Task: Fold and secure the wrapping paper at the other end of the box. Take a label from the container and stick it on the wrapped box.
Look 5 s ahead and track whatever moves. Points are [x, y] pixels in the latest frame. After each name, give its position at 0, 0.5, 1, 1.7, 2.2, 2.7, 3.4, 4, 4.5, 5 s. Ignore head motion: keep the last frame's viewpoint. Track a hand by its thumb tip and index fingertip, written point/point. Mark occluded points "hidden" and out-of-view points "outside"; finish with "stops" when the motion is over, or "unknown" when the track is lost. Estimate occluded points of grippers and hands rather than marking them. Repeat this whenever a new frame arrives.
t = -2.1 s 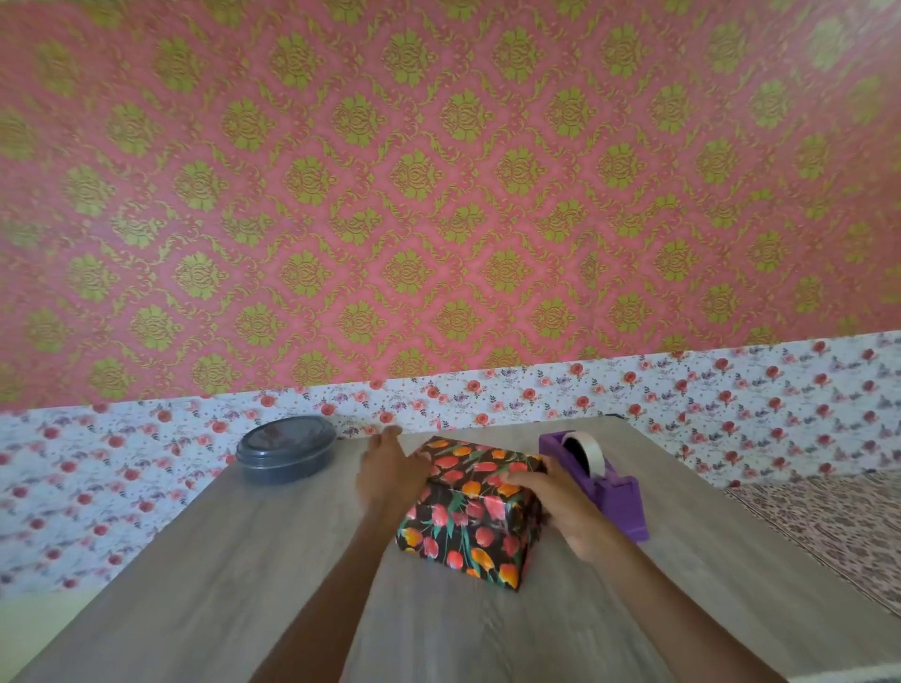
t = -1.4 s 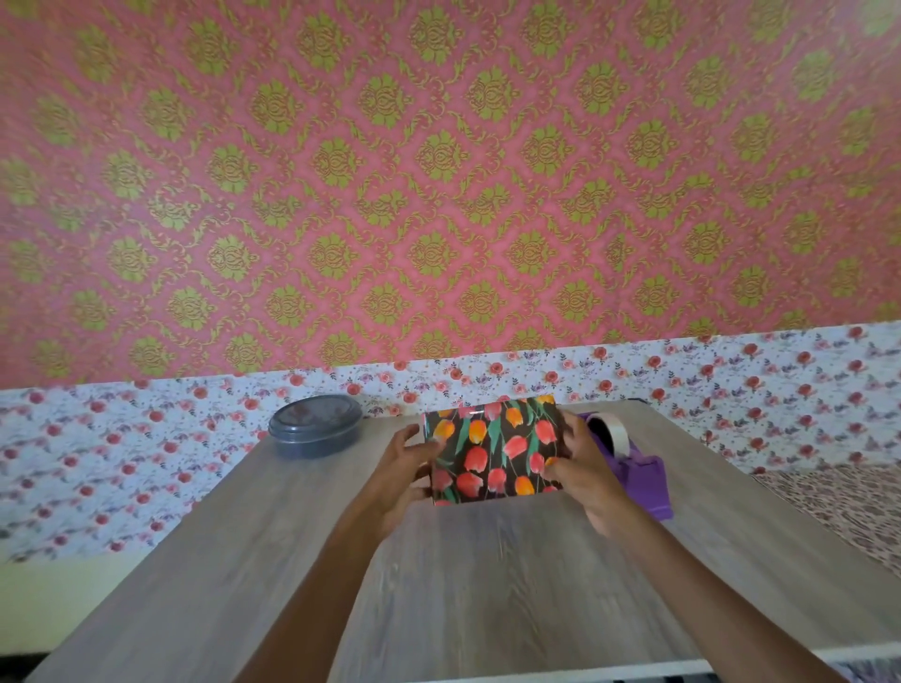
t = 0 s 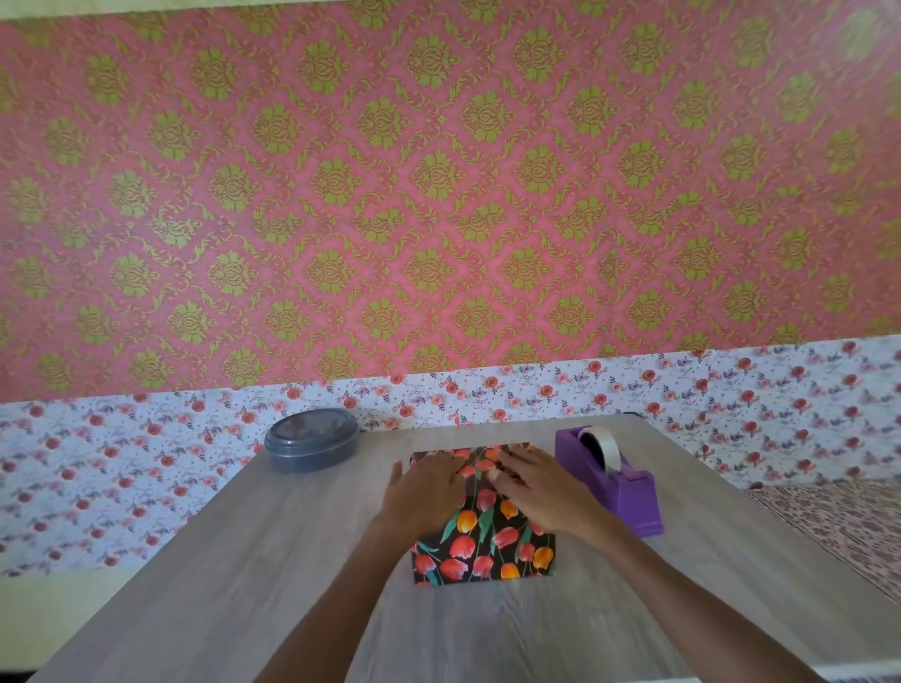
box wrapped in tulip paper: [483, 518] [473, 514] [473, 514] [473, 514] [483, 512] [521, 505] [557, 492] stops
purple tape dispenser: [610, 477] [601, 479] [682, 483] [696, 482] [691, 470] stops
round translucent plastic container: [313, 453] [313, 453] [313, 453] [313, 453] [313, 453] [313, 453] [313, 453] [292, 456] [290, 541] [324, 644]
round grey lid: [311, 431] [311, 431] [311, 431] [311, 431] [311, 431] [311, 431] [311, 431] [304, 429] [294, 501] [325, 585]
left hand: [459, 471]/[463, 459] [550, 464]/[534, 456] [550, 467]/[530, 452] [549, 465]/[534, 454] [450, 461]/[414, 433] [482, 461]/[462, 450] [323, 516]/[306, 495] [286, 516]/[269, 494] [232, 485]/[242, 502] [263, 562]/[281, 548]
right hand: [496, 473]/[493, 457] [602, 505]/[638, 477] [692, 507]/[730, 488] [714, 507]/[752, 490] [562, 467]/[573, 436] [554, 493]/[560, 449] [370, 456]/[373, 445] [310, 449]/[307, 444] [319, 543]/[307, 513] [345, 523]/[364, 545]

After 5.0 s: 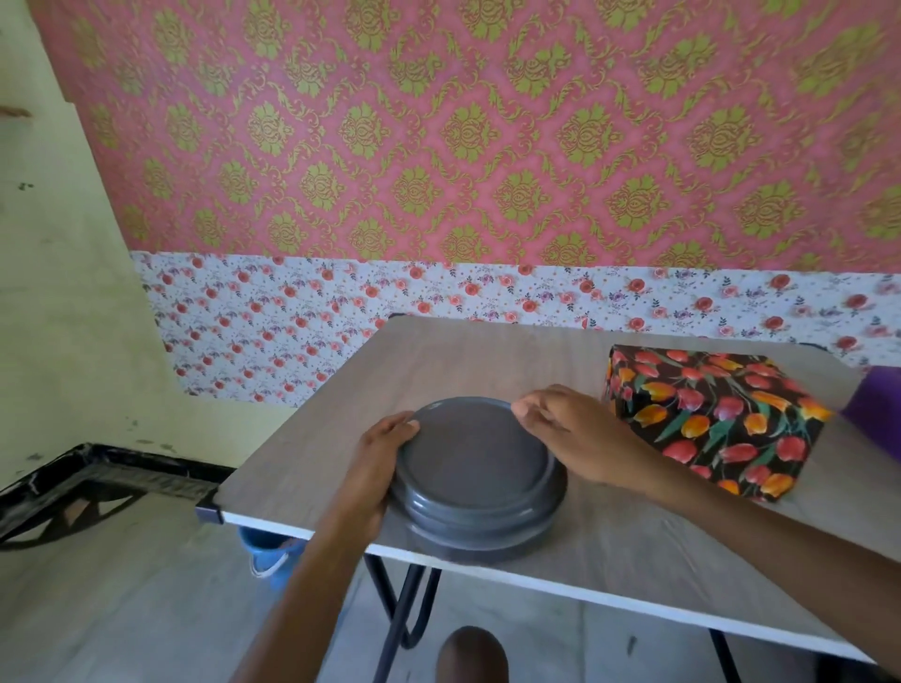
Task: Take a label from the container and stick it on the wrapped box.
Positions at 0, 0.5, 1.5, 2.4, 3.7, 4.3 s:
round translucent plastic container: [479, 514] [506, 525] [490, 516] [419, 475] stops
round grey lid: [476, 460] [504, 470] [494, 461] [451, 366] [475, 378] [475, 378]
floral sticker label: hidden hidden hidden [394, 469] [399, 423] [421, 403]
left hand: [417, 427]/[432, 418] [424, 430]/[421, 418] [397, 429]/[434, 443] [341, 436]/[351, 419] [401, 410]/[396, 409] [423, 393]/[424, 377]
right hand: [512, 407]/[520, 432] [438, 381]/[485, 397] [444, 348]/[473, 380] [475, 362]/[464, 362] [424, 417]/[428, 406] [436, 391]/[435, 378]

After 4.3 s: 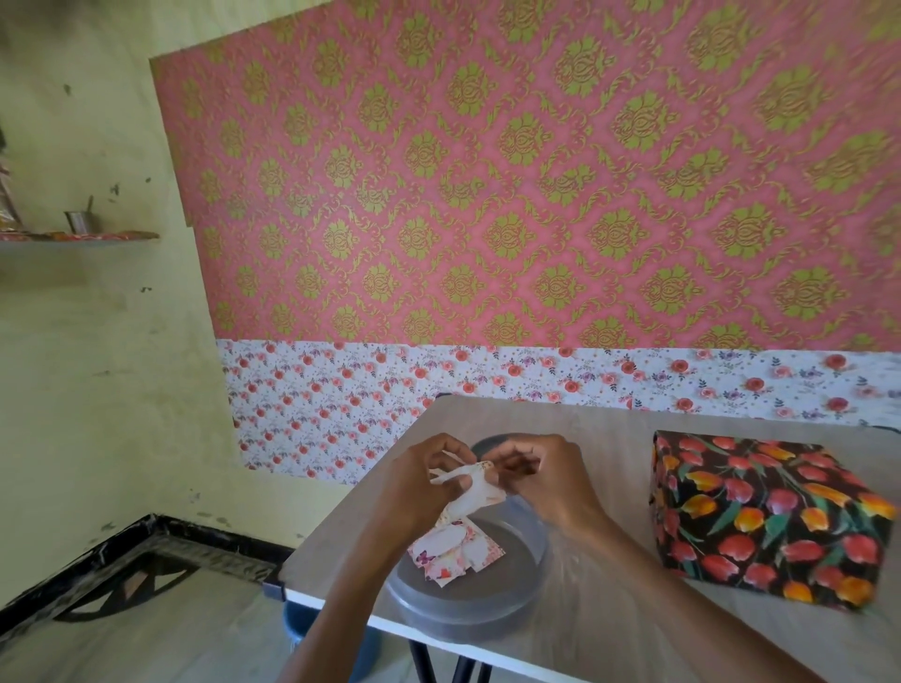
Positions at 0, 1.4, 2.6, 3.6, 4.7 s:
floral sticker label: [470, 487] [751, 404] [753, 441] [748, 458] [758, 459]
white label backing paper: hidden [612, 487] [571, 492] stops
left hand: [471, 477]/[472, 462] [593, 468]/[578, 484] [707, 448]/[710, 439] [706, 447]/[696, 443] [745, 475]/[741, 472]
right hand: [483, 476]/[482, 463] [757, 402]/[773, 395] [783, 431]/[781, 430] [761, 440]/[791, 418] [760, 515]/[767, 484]

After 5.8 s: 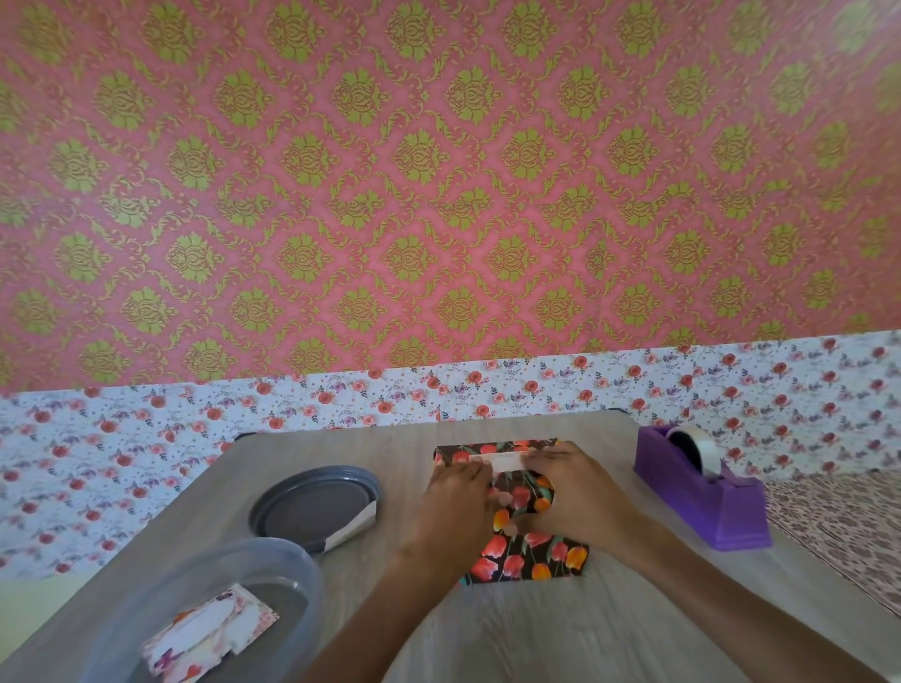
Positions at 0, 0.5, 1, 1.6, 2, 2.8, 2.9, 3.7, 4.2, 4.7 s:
left hand: [496, 484]/[490, 464] [500, 476]/[487, 458] [472, 474]/[478, 454] [486, 467]/[478, 466] [488, 468]/[475, 466] [472, 468]/[470, 449] [473, 468]/[469, 452] [472, 462]/[472, 458] [484, 465]/[477, 464] [487, 465]/[477, 479]
right hand: [499, 528]/[516, 452] [501, 526]/[521, 453] [511, 531]/[522, 449] [530, 517]/[528, 444] [522, 517]/[531, 461] [530, 519]/[529, 442] [530, 522]/[532, 444] [521, 516]/[528, 446] [523, 516]/[532, 456] [540, 540]/[532, 433]

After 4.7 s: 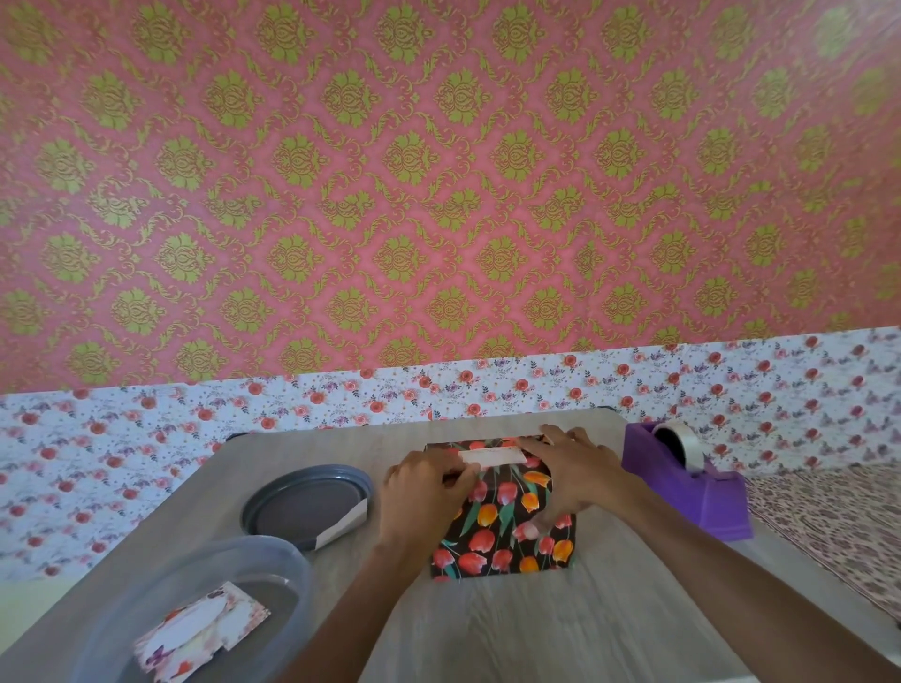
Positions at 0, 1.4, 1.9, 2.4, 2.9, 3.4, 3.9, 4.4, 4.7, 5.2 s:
box wrapped in tulip paper: [500, 510] [443, 408] stops
round translucent plastic container: [194, 617] [194, 617] [194, 617] [194, 617] [185, 653] [238, 601] [237, 603] [244, 601] [247, 600] [268, 572]
round grey lid: [307, 506] [307, 506] [307, 506] [307, 506] [307, 506] [307, 506] [307, 506] [337, 495] [340, 449] [331, 431]
floral sticker label: [493, 456] [441, 379] stops
white label backing paper: [342, 524] [342, 524] [342, 524] [346, 525] [340, 533] [394, 530] [400, 545] [386, 536] [241, 508] [191, 494]
left hand: [475, 462]/[466, 475] [431, 408]/[408, 390] [418, 411]/[391, 394] [317, 486]/[323, 484] [227, 541]/[240, 539] [249, 506]/[256, 501] [316, 511]/[311, 532] [286, 496]/[276, 489] [214, 529]/[224, 525] [209, 518]/[210, 524]
right hand: [527, 534]/[520, 430] [453, 413]/[476, 395] [465, 405]/[486, 391] [356, 518]/[343, 492] [352, 525]/[347, 522] [402, 526]/[391, 524] [390, 522]/[397, 523] [376, 506]/[371, 504] [381, 444]/[379, 448] [393, 410]/[387, 402]

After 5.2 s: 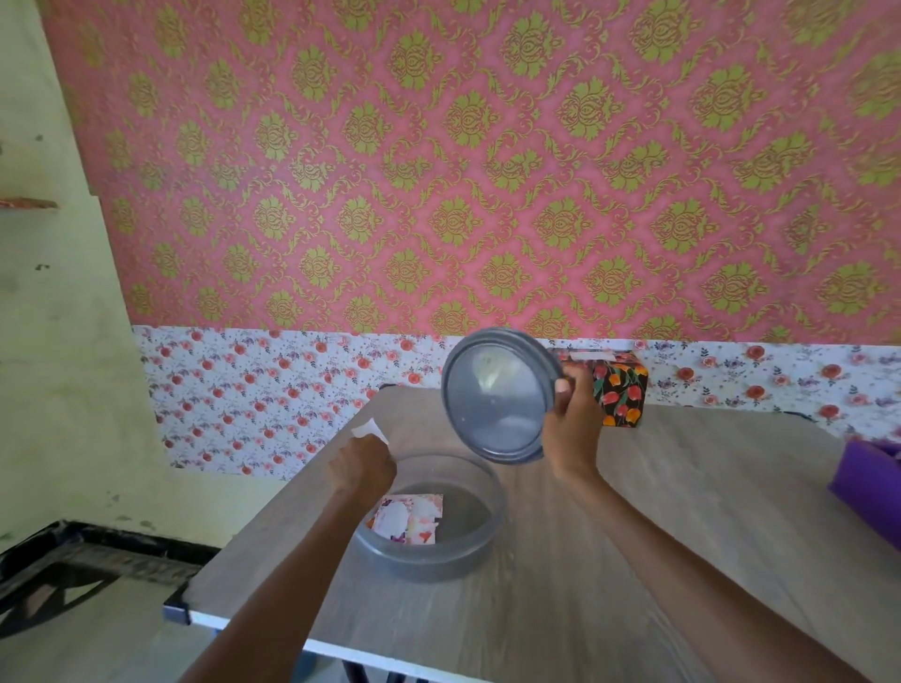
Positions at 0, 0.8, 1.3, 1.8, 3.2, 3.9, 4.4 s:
round translucent plastic container: [428, 515] [442, 536] [441, 537] [444, 539] [465, 408] stops
round grey lid: [503, 396] [440, 485] [441, 490] [444, 491] [466, 383] stops
left hand: [383, 456]/[382, 462] [390, 454]/[406, 471] [381, 452]/[389, 474] [382, 454]/[384, 468] [365, 412]/[374, 417] [342, 429]/[347, 425] [356, 423]/[351, 419]
right hand: [567, 383]/[559, 374] [482, 458]/[486, 458] [488, 454]/[491, 440] [487, 458]/[487, 446] [492, 390]/[500, 392] [371, 424]/[391, 428] [372, 431]/[388, 435]

